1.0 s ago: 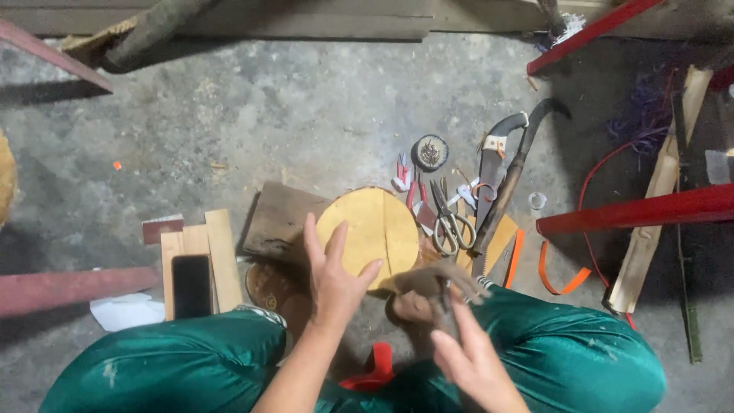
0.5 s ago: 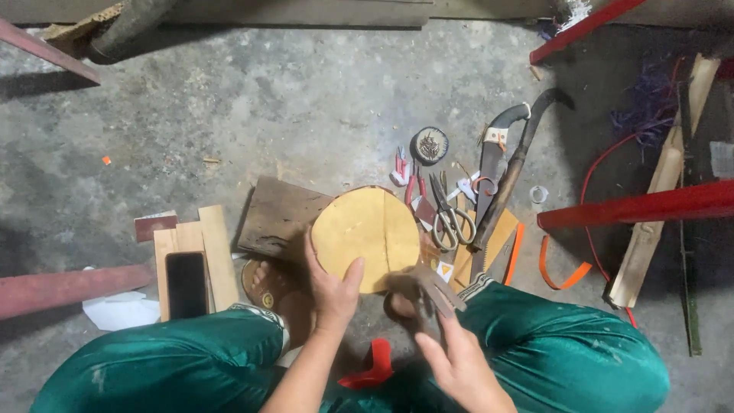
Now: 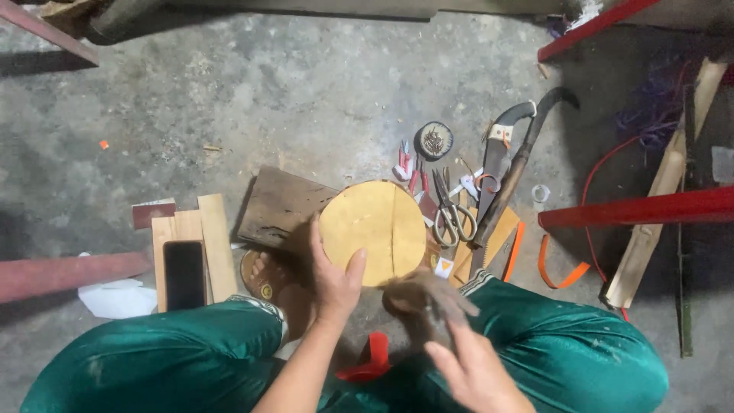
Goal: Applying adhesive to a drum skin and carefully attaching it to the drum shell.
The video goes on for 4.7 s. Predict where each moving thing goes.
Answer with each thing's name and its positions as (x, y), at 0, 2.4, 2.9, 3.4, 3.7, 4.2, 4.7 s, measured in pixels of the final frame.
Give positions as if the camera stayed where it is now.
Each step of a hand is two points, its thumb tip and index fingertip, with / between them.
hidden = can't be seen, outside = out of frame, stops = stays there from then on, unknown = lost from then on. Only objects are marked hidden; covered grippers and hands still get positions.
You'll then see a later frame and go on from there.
orange drum shell with one skinned end: (373, 233) (381, 249) (359, 256) (356, 239) (382, 251) (381, 266) (386, 244)
left hand: (359, 259)/(317, 222) (331, 238)/(329, 221) (320, 236)/(319, 221) (299, 235)/(314, 236) (323, 236)/(329, 229) (345, 267)/(318, 209) (377, 292)/(338, 215)

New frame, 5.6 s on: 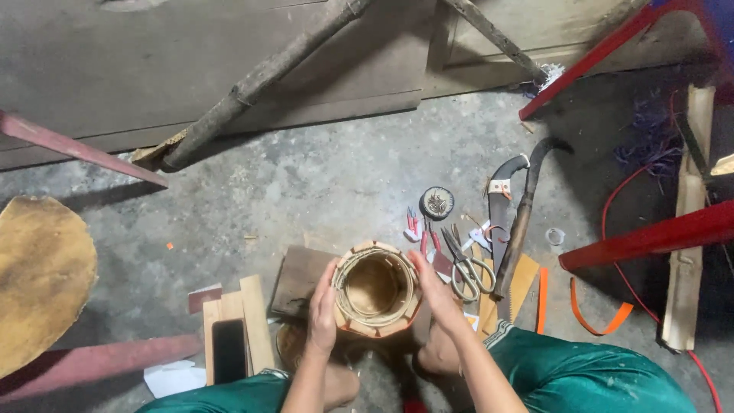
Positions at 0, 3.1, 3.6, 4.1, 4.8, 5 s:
orange drum shell with one skinned end: (376, 290) (365, 344) hidden hidden hidden hidden
round tan split drum skin: (44, 281) (222, 327) (389, 310) (385, 306) (371, 279) (375, 266)
left hand: (329, 290)/(332, 262) (85, 395)/(72, 374) (326, 338)/(329, 318) (333, 340)/(331, 318) (321, 284)/(319, 265) (330, 280)/(314, 245)

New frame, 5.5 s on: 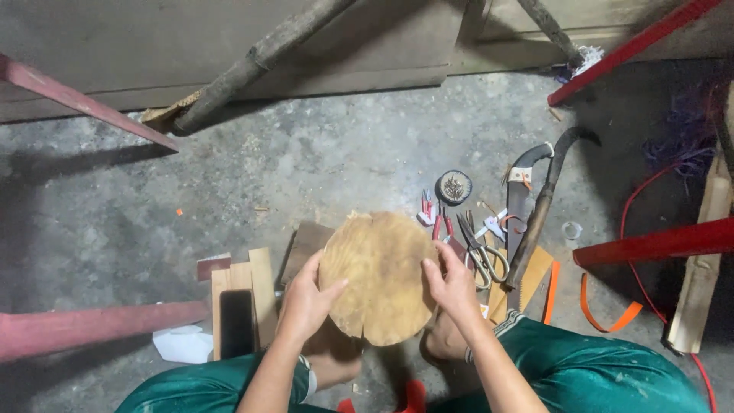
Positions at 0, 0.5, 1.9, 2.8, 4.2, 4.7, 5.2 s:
small white glue bottle: (494, 225) (494, 225) (494, 225) (494, 225) (494, 225) (520, 225) (560, 225)
white paper strip: hidden hidden hidden hidden (488, 255) (507, 237) (538, 207)
left hand: (347, 285)/(324, 252) (335, 268)/(324, 248) (347, 328)/(354, 341) (337, 304)/(338, 312) unknown
right hand: (425, 264)/(431, 244) (432, 268)/(427, 258) (380, 219)/(380, 196) (400, 230)/(406, 233) (538, 266)/(536, 261) (496, 237)/(493, 227) (559, 228)/(561, 190)

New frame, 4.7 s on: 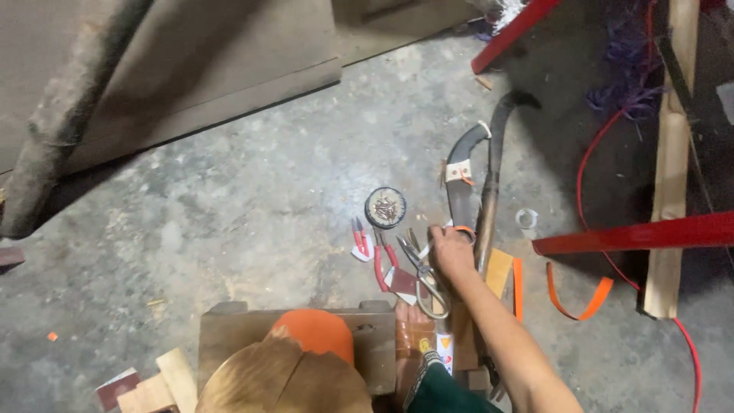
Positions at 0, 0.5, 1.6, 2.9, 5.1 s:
small white glue bottle: (462, 263) (495, 274) (571, 358) outside (555, 371)
white paper strip: (448, 261) (471, 256) (524, 279) hidden hidden
right hand: (440, 242)/(434, 231) (500, 289)/(494, 234) (603, 386)/(578, 322) outside (565, 395)/(538, 347)

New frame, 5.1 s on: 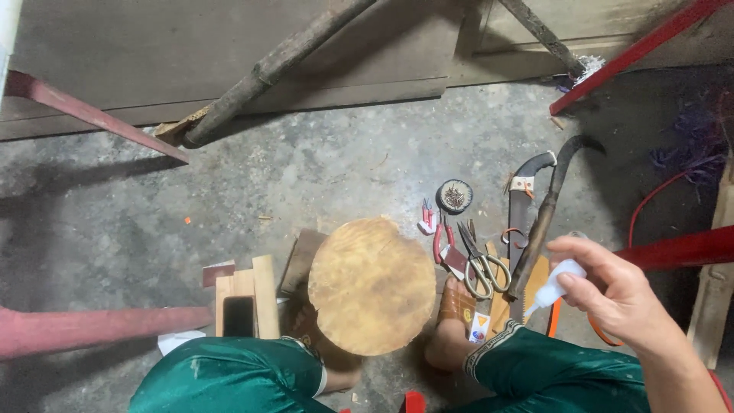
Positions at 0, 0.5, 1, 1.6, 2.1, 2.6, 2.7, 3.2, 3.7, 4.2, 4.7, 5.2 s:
round tan split drum skin: (372, 287) (372, 287) (372, 287) (381, 272) (383, 272) (379, 275) (380, 275) (385, 280) (382, 297) (386, 304) (365, 260) (371, 272)
small white glue bottle: (559, 285) (402, 263) (374, 271) (368, 271) (370, 270) (459, 242) (460, 241) (496, 253) (475, 283) (475, 286) (495, 272) (418, 270)
right hand: (562, 281)/(549, 251) (411, 266)/(399, 247) (377, 276)/(368, 256) (366, 268)/(365, 263) (372, 268)/(371, 261) (463, 245)/(468, 237) (464, 244)/(468, 236) (499, 258)/(506, 250) (481, 285)/(480, 276) (487, 287)/(481, 280) (501, 275)/(501, 268) (426, 272)/(426, 266)

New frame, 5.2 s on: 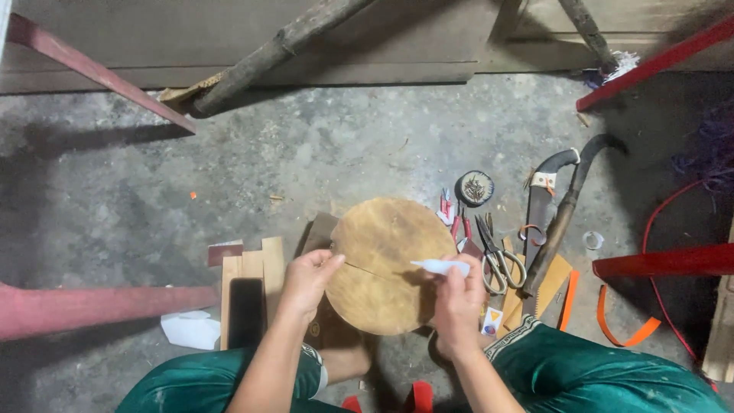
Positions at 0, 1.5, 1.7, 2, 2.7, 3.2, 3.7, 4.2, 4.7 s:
round tan split drum skin: (390, 265) (404, 274) (404, 271) (405, 267) (402, 264) (406, 262) (405, 264) (409, 253) (406, 255)
small white glue bottle: (444, 267) (423, 382) (421, 379) (432, 391) (432, 324) (433, 277) (475, 257) (383, 276) (372, 283)
left hand: (338, 259)/(341, 256) (348, 292)/(356, 297) (352, 296)/(358, 297) (355, 294)/(356, 305) (349, 289)/(356, 295) (353, 293)/(356, 291) (352, 290)/(353, 295) (355, 289)/(358, 290) (352, 288)/(357, 290)
right hand: (452, 270)/(452, 263) (418, 348)/(418, 360) (416, 343)/(413, 355) (422, 357)/(419, 366) (416, 283)/(421, 265) (420, 285)/(421, 266) (474, 259)/(461, 240) (388, 282)/(376, 270) (365, 285)/(359, 268)

